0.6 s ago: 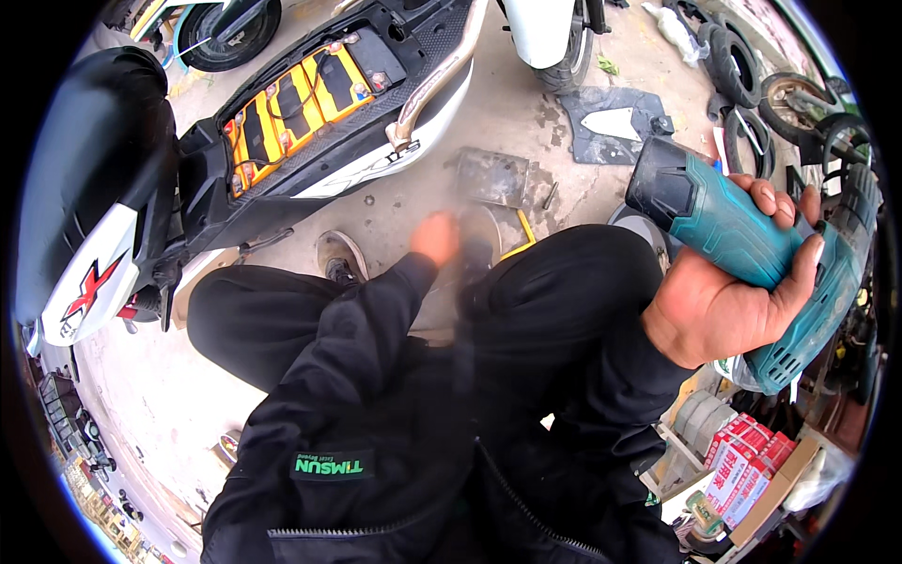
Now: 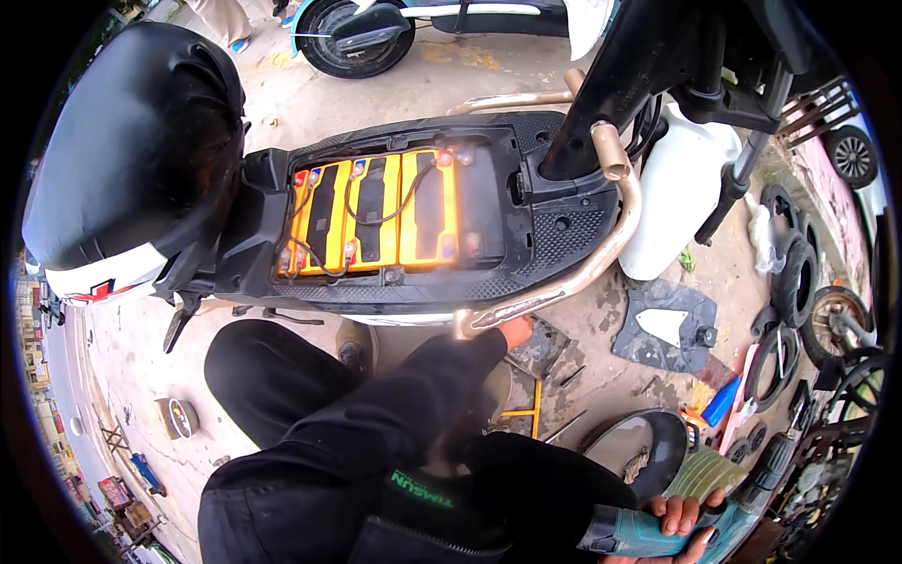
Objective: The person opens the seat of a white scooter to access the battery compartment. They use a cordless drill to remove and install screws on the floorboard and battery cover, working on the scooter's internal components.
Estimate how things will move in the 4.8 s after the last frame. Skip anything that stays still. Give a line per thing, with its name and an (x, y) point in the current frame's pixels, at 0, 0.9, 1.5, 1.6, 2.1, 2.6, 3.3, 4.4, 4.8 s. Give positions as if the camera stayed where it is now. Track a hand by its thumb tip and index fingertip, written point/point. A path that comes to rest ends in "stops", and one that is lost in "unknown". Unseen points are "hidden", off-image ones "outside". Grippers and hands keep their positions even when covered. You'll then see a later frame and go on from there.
teal cordless drill: (700, 530) (687, 507) (674, 480) (667, 478) (545, 429) (488, 462) (471, 495) (549, 365) (477, 115)
small metal screw: hidden hidden hidden hidden hidden (376, 305) (314, 385) (390, 255) (408, 143)
left hand: (516, 330)/(517, 322) (517, 447)/(515, 443) (340, 233)/(358, 229) (339, 234)/(359, 228) (361, 255)/(391, 246) (363, 291)/(381, 289) (300, 385)/(307, 373) (378, 267)/(392, 245) (401, 150)/(407, 137)
right hand: (713, 539)/(722, 490) (668, 514)/(674, 452) (640, 501)/(643, 421) (631, 498)/(625, 423) (491, 460)/(500, 418) (480, 455)/(486, 410) (504, 501)/(478, 515) (495, 410)/(502, 377) (439, 156)/(451, 145)

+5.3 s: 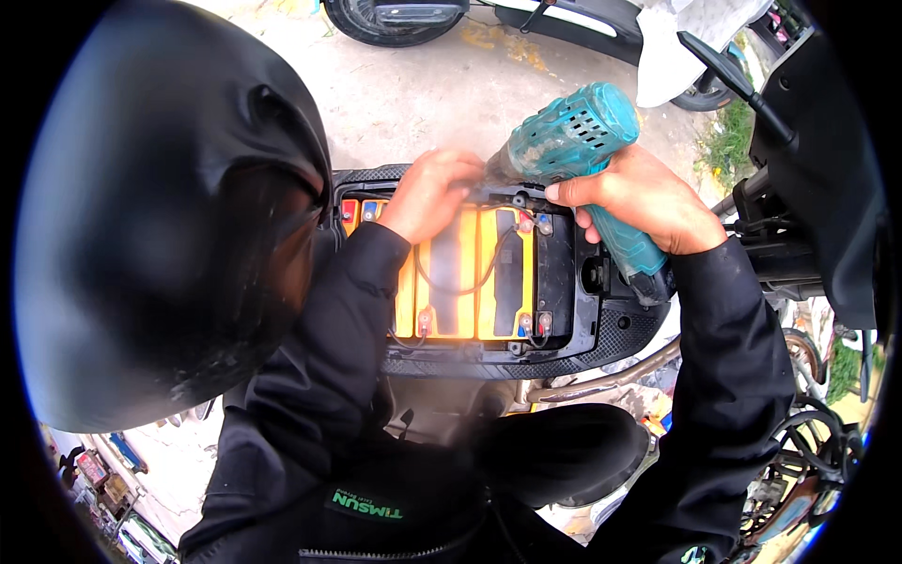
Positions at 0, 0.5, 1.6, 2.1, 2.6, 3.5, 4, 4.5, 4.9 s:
teal cordless drill: (575, 152) (555, 142) (528, 144) (526, 135) (521, 145) (512, 153) (515, 138) (502, 134) (506, 128)
left hand: (462, 192)/(478, 179) (457, 196)/(472, 184) (466, 194)/(475, 169) (453, 139)/(473, 114) (548, 83)/(531, 80) (539, 80)/(527, 76) (534, 82)/(526, 81) (524, 88)/(510, 84) (533, 84)/(516, 78)
right hand: (550, 193)/(551, 187) (550, 195)/(546, 193) (544, 195)/(558, 200) (542, 190)/(556, 195) (544, 184)/(550, 181) (540, 184)/(547, 191) (541, 183)/(548, 186) (526, 183)/(536, 180) (518, 175)/(528, 173)

